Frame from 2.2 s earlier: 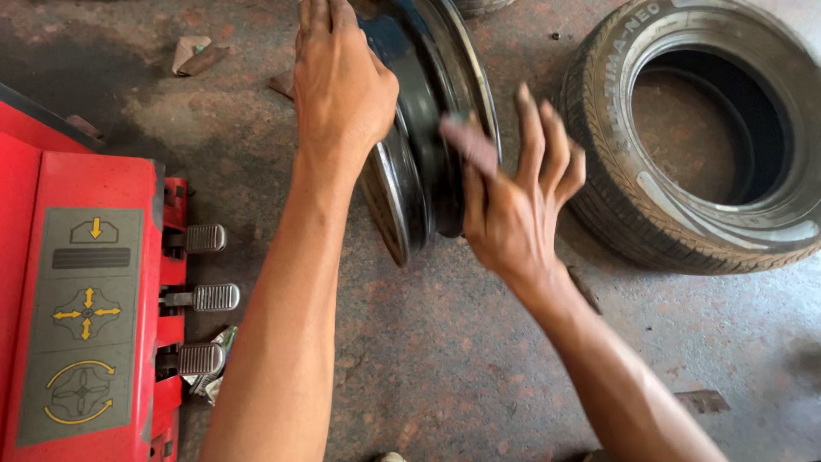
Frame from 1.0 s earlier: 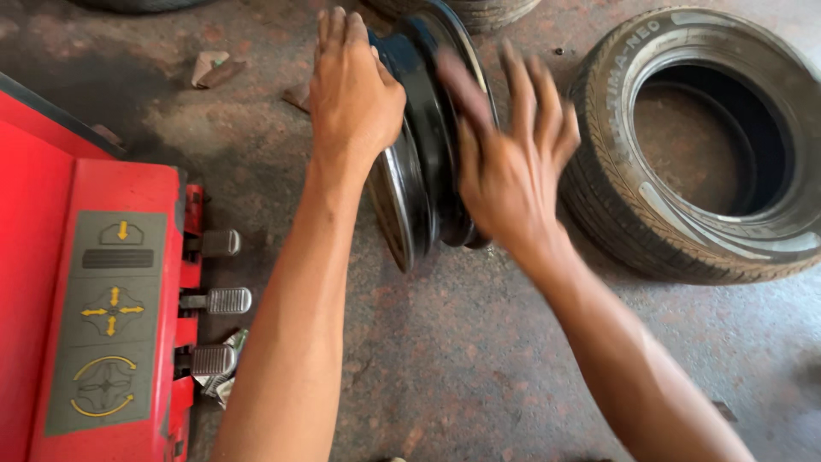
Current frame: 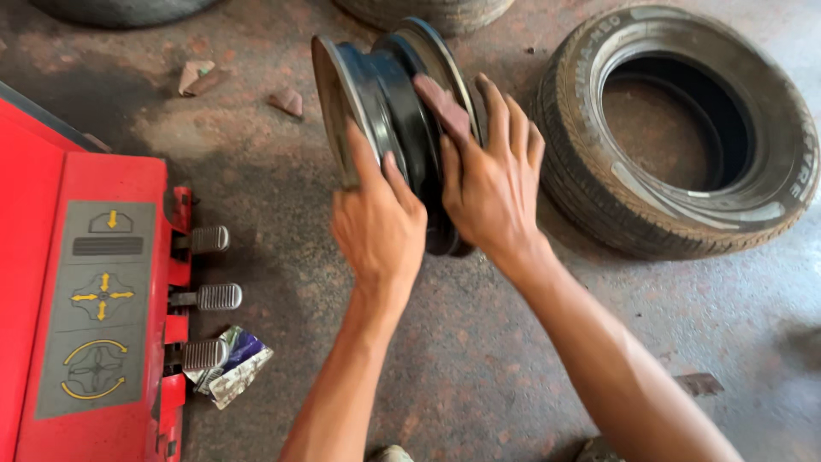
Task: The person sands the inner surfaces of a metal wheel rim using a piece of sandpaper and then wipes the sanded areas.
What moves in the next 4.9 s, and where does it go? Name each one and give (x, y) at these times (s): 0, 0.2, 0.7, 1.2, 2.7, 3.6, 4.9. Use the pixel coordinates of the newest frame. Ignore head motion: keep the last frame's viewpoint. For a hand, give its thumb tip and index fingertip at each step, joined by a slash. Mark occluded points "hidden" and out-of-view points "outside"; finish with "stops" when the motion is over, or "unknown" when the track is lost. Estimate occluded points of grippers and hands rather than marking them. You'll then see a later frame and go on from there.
black metal wheel rim: (400, 139) (409, 192) (412, 189) (401, 178) (406, 146) (403, 141) (402, 139)
folded reddish-brown sandpaper: (443, 108) (431, 111) (441, 147) (419, 103) (438, 142) (432, 104) (443, 91)
left hand: (390, 160)/(345, 121) (356, 119)/(316, 94) (349, 105)/(316, 78) (361, 100)/(329, 71) (354, 57)/(335, 44) (359, 44)/(357, 42) (352, 42)/(352, 49)
right hand: (450, 145)/(446, 99) (444, 154)/(440, 120) (448, 178)/(419, 128) (435, 141)/(409, 89) (446, 168)/(424, 120) (441, 141)/(428, 97) (440, 124)/(469, 85)

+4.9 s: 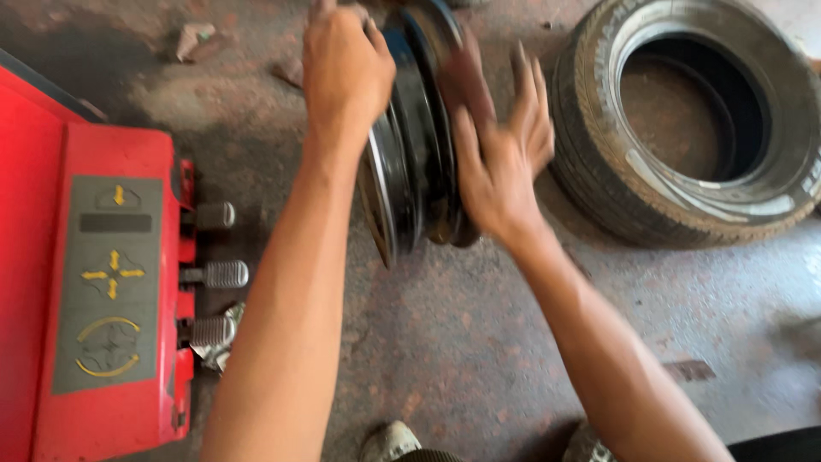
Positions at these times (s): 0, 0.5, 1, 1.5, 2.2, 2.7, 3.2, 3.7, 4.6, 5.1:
black metal wheel rim: (417, 131) (419, 130) (434, 144) (400, 130) (412, 149) (402, 149) (408, 147) (402, 145) (403, 148) (414, 150)
folded reddish-brown sandpaper: (464, 83) (467, 107) (452, 11) (466, 138) (471, 228) (419, 156) (417, 159) (405, 61) (408, 113) (434, 233)
left hand: (372, 29)/(370, 36) (370, 24)/(369, 28) (383, 33)/(352, 1) (386, 145)/(379, 179) (354, 71)/(320, 25) (346, 67)/(324, 27) (352, 73)/(325, 27) (350, 70)/(325, 23) (349, 82)/(331, 33) (337, 64)/(329, 25)
right hand: (462, 117)/(491, 78) (470, 136)/(469, 114) (457, 61)/(473, 60) (465, 172)/(449, 124) (462, 254)/(459, 218) (429, 177)/(402, 131) (428, 169)/(392, 127) (418, 109)/(391, 50) (411, 135)/(380, 68) (429, 245)/(421, 212)

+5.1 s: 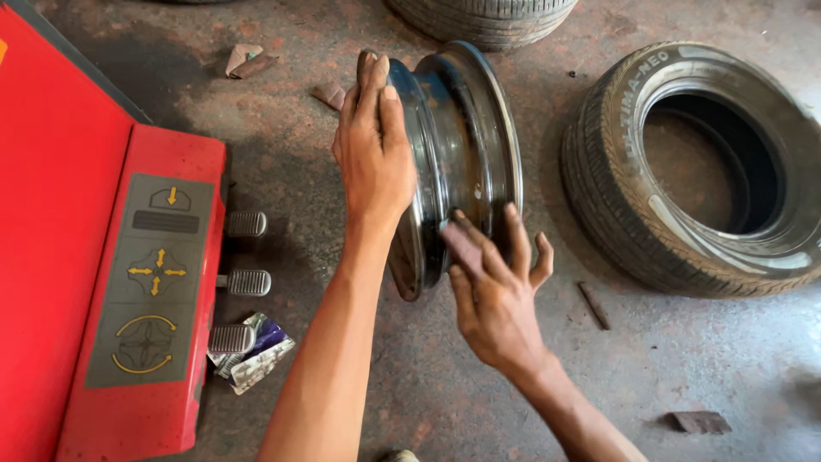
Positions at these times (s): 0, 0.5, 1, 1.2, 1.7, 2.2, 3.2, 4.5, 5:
black metal wheel rim: (446, 169) (440, 160) (441, 175) (441, 175) (441, 175) (441, 175) (453, 117) (450, 195) (450, 195)
folded reddish-brown sandpaper: (463, 249) (423, 117) (514, 220) (492, 247) (492, 246) (508, 239) (452, 158) (436, 129) (450, 223)
left hand: (386, 88)/(381, 53) (380, 97)/(374, 60) (427, 199)/(414, 154) (463, 246)/(470, 235) (484, 262)/(462, 221) (498, 275)/(489, 256) (386, 20)/(382, 14) (399, 151)/(389, 103) (402, 155)/(389, 105)
right hand: (458, 261)/(452, 229) (420, 174)/(428, 128) (528, 244)/(517, 188) (507, 271)/(518, 204) (520, 253)/(516, 207) (513, 242)/(521, 203) (429, 162)/(437, 158) (419, 138)/(439, 142) (435, 216)/(443, 213)

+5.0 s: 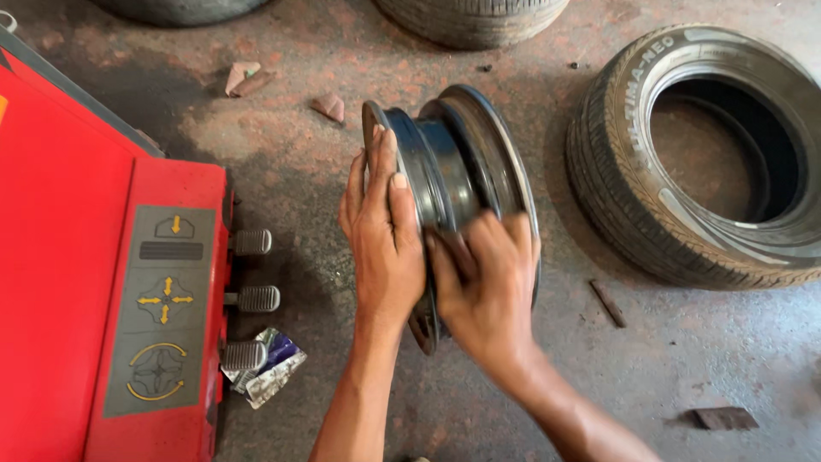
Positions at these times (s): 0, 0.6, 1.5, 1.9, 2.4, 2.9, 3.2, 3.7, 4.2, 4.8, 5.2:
black metal wheel rim: (453, 216) (448, 205) (445, 197) (440, 199) (447, 256) (440, 248) (444, 260) (435, 249) (432, 225) (438, 234) (442, 257)
folded reddish-brown sandpaper: (453, 252) (445, 226) (415, 108) (415, 117) (394, 153) (416, 216) (385, 145) (415, 234) (428, 273) (406, 185) (388, 171)
left hand: (401, 184)/(386, 133) (388, 138)/(379, 100) (396, 173)/(369, 135) (431, 295)/(429, 302) (382, 224)/(359, 177) (373, 221)/(356, 176) (383, 242)/(362, 193) (377, 245)/(358, 196) (360, 186)/(346, 145) (368, 184)/(349, 142) (383, 253)/(364, 202)
right hand: (437, 244)/(445, 242) (431, 223)/(448, 239) (399, 121)/(420, 122) (397, 126)/(410, 115) (380, 171)/(401, 172) (407, 229)/(408, 225) (366, 155)/(376, 147) (395, 232)/(400, 229) (412, 269)/(407, 252) (390, 190)/(396, 188) (382, 180)/(392, 178)

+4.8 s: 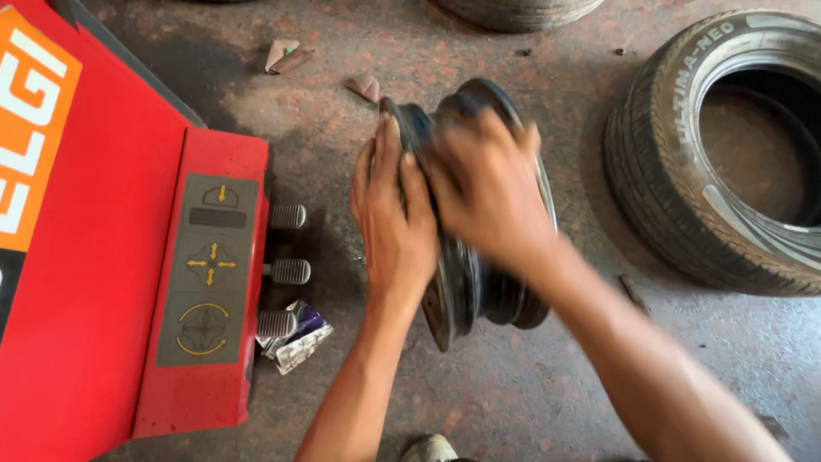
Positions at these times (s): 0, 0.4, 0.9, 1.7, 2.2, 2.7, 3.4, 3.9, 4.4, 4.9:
black metal wheel rim: (470, 212) (472, 234) (467, 233) (474, 206) (457, 176) (464, 189) (466, 183) (468, 171) (464, 165) (466, 162)
folded reddish-brown sandpaper: (444, 159) (426, 146) (454, 196) (563, 209) (531, 168) (515, 162) (484, 210) (467, 181) (464, 202) (462, 192)
left hand: (408, 156)/(391, 115) (419, 224)/(403, 174) (420, 215)/(405, 168) (420, 171)/(407, 126) (447, 172)/(411, 127) (454, 282)/(428, 236) (423, 162)/(400, 109) (419, 136)/(411, 90) (409, 110)/(401, 65) (404, 100)/(396, 58)
right hand: (429, 163)/(434, 162) (420, 155)/(429, 154) (449, 209)/(451, 200) (539, 204)/(541, 190) (519, 150)/(527, 139) (495, 149)/(503, 145) (472, 208)/(471, 193) (453, 188)/(466, 191) (447, 205)/(450, 201) (442, 182)/(451, 180)

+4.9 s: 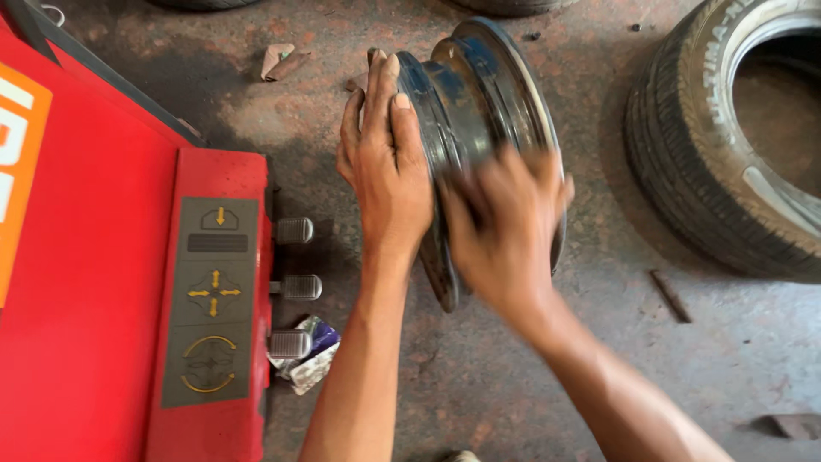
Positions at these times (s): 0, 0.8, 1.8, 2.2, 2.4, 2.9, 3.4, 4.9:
black metal wheel rim: (472, 160) (465, 152) (471, 176) (480, 184) (480, 223) (467, 202) (458, 192) (457, 186)
folded reddish-brown sandpaper: (470, 195) (429, 64) (480, 258) (614, 271) (585, 290) (462, 255) (412, 103) (394, 61)
left hand: (401, 96)/(390, 49) (399, 89)/(388, 42) (413, 138)/(387, 93) (476, 311)/(467, 307) (466, 305)/(468, 309) (403, 127)/(395, 74) (378, 127)/(369, 82) (373, 112)/(364, 72)
right hand: (446, 185)/(457, 183) (428, 95)/(443, 82) (465, 246)/(480, 252) (586, 263)/(590, 254) (555, 286)/(556, 265) (437, 256)/(446, 242) (419, 142)/(422, 143) (396, 73)/(405, 67)

